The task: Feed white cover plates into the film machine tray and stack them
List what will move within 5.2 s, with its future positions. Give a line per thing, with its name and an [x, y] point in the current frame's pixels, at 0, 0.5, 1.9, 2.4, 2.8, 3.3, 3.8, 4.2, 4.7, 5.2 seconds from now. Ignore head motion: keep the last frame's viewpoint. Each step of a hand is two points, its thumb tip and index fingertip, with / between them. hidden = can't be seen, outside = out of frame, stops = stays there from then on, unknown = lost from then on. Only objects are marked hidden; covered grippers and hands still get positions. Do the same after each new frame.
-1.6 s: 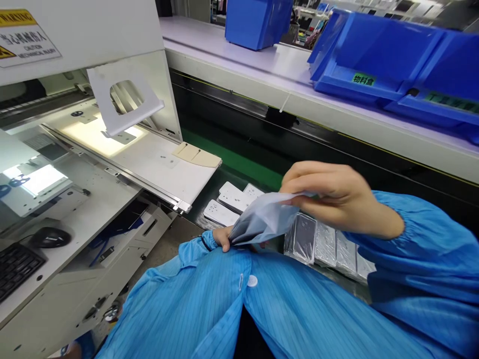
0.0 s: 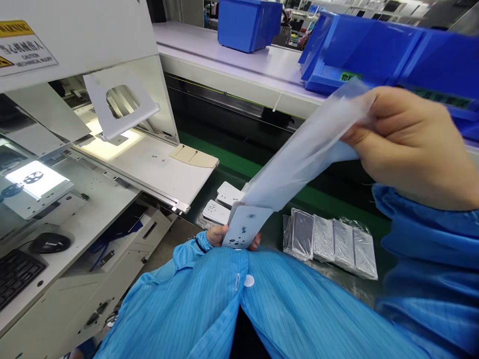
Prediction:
clear plastic sleeves: [307, 150] hidden hidden hidden [352, 325] hidden hidden hidden hidden hidden
stack of white cover plates: [247, 220] [253, 222] hidden hidden hidden [312, 267] [226, 212] [199, 202] [164, 210] [159, 205]

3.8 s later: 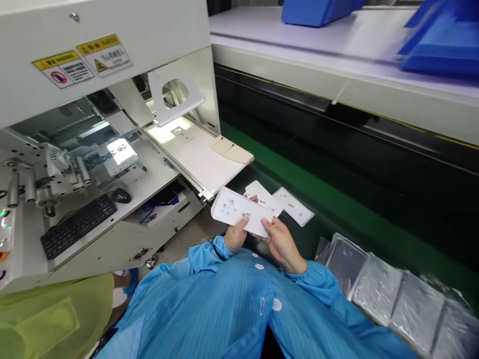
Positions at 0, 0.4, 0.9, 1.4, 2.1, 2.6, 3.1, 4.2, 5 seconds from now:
stack of white cover plates: [242, 212] [220, 195] [190, 194] [187, 189] [185, 189] [185, 190] [184, 191] [184, 190] [211, 189]
white cover plate: hidden hidden [216, 165] [215, 168] [222, 169] [217, 165] hidden [210, 153] [206, 151]
left hand: [248, 216]/[248, 201] [221, 190]/[220, 186] [191, 187]/[194, 187] [188, 183]/[193, 182] [185, 184]/[190, 182] [185, 184]/[190, 183] [184, 185]/[189, 183] [184, 185]/[189, 183] [209, 185]/[215, 183]
right hand: [261, 217]/[258, 215] [231, 195]/[237, 195] [225, 169]/[232, 164] [200, 178]/[209, 169] [207, 185]/[219, 175] [203, 178]/[215, 169] unknown

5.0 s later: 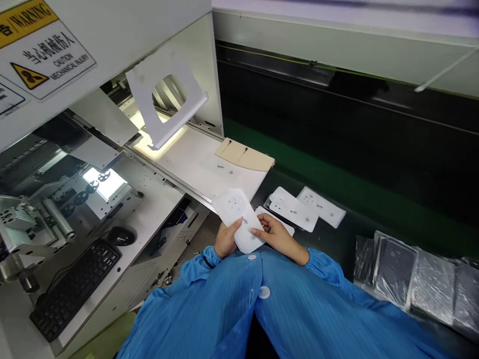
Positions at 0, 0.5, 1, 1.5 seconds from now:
stack of white cover plates: [241, 219] [272, 229] [280, 245] [269, 226]
left hand: [241, 218]/[241, 207] [279, 236]/[278, 228] [289, 250]/[285, 234] [255, 242]/[252, 217]
right hand: [250, 230]/[253, 223] [271, 262]/[280, 224] [287, 275]/[286, 252] [282, 246]/[278, 230]

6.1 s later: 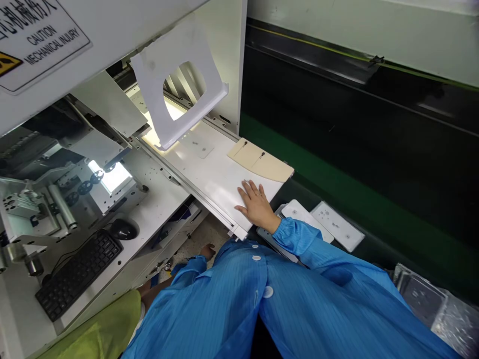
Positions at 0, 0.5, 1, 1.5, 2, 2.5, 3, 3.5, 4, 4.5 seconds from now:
stack of white cover plates: [337, 225] [337, 225] [342, 231] [387, 256] outside hidden hidden outside [303, 332] [275, 316]
bundle of sleeved cover plates: hidden hidden hidden hidden hidden hidden hidden [390, 334] [344, 277] [349, 275]
right hand: [236, 206]/[238, 188] [330, 202]/[334, 195] [327, 239]/[339, 223] [345, 246]/[364, 234] [371, 331]/[361, 310] [422, 338]/[410, 332] [415, 327]/[410, 323] [418, 311]/[397, 284] [354, 256]/[353, 247] [302, 238]/[302, 226]

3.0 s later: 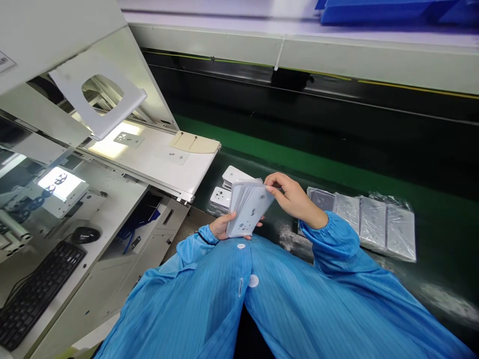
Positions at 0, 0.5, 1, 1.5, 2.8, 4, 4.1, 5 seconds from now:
white cover plate: [236, 176] [236, 176] [236, 176] [240, 178] [240, 173] [218, 162] [212, 163] [189, 165]
stack of white cover plates: [249, 208] [236, 201] [203, 208] [190, 209] [182, 187] [145, 192] [155, 191] [177, 187]
bundle of sleeved cover plates: hidden [268, 205] [273, 205] [267, 195] stops
left hand: [236, 213]/[257, 211] [238, 217]/[249, 213] [211, 234]/[222, 212] [202, 236]/[214, 213] [198, 219]/[213, 202] [191, 223]/[202, 210] [192, 222]/[206, 209] [192, 216]/[202, 204]
right hand: [267, 187]/[268, 189] [283, 189]/[282, 185] [278, 191]/[278, 186] [243, 191]/[242, 183] [248, 176]/[250, 175] [222, 161]/[231, 161] [216, 164]/[224, 161] [190, 184]/[188, 175]

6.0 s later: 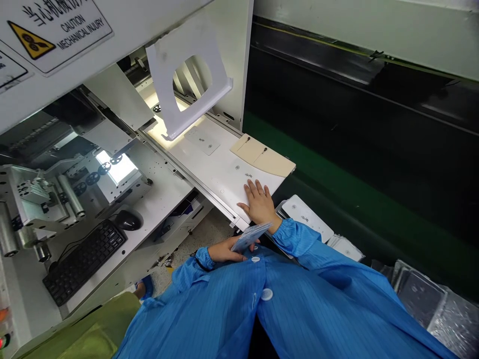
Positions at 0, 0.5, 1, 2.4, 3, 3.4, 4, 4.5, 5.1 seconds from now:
white cover plate: [248, 177] [249, 175] [242, 185] [242, 185] [242, 185] [242, 185] [242, 185] [242, 185] hidden
stack of white cover plates: [250, 237] [250, 237] [261, 237] hidden [366, 318] [368, 307] [375, 318] [378, 327] outside
clear plastic sleeves: hidden hidden [265, 230] hidden outside outside hidden hidden outside
left hand: [249, 263]/[258, 245] [248, 263]/[257, 245] [256, 264]/[274, 241] unknown
right hand: [238, 202]/[244, 185] [238, 201]/[243, 185] [282, 229]/[275, 223] unknown

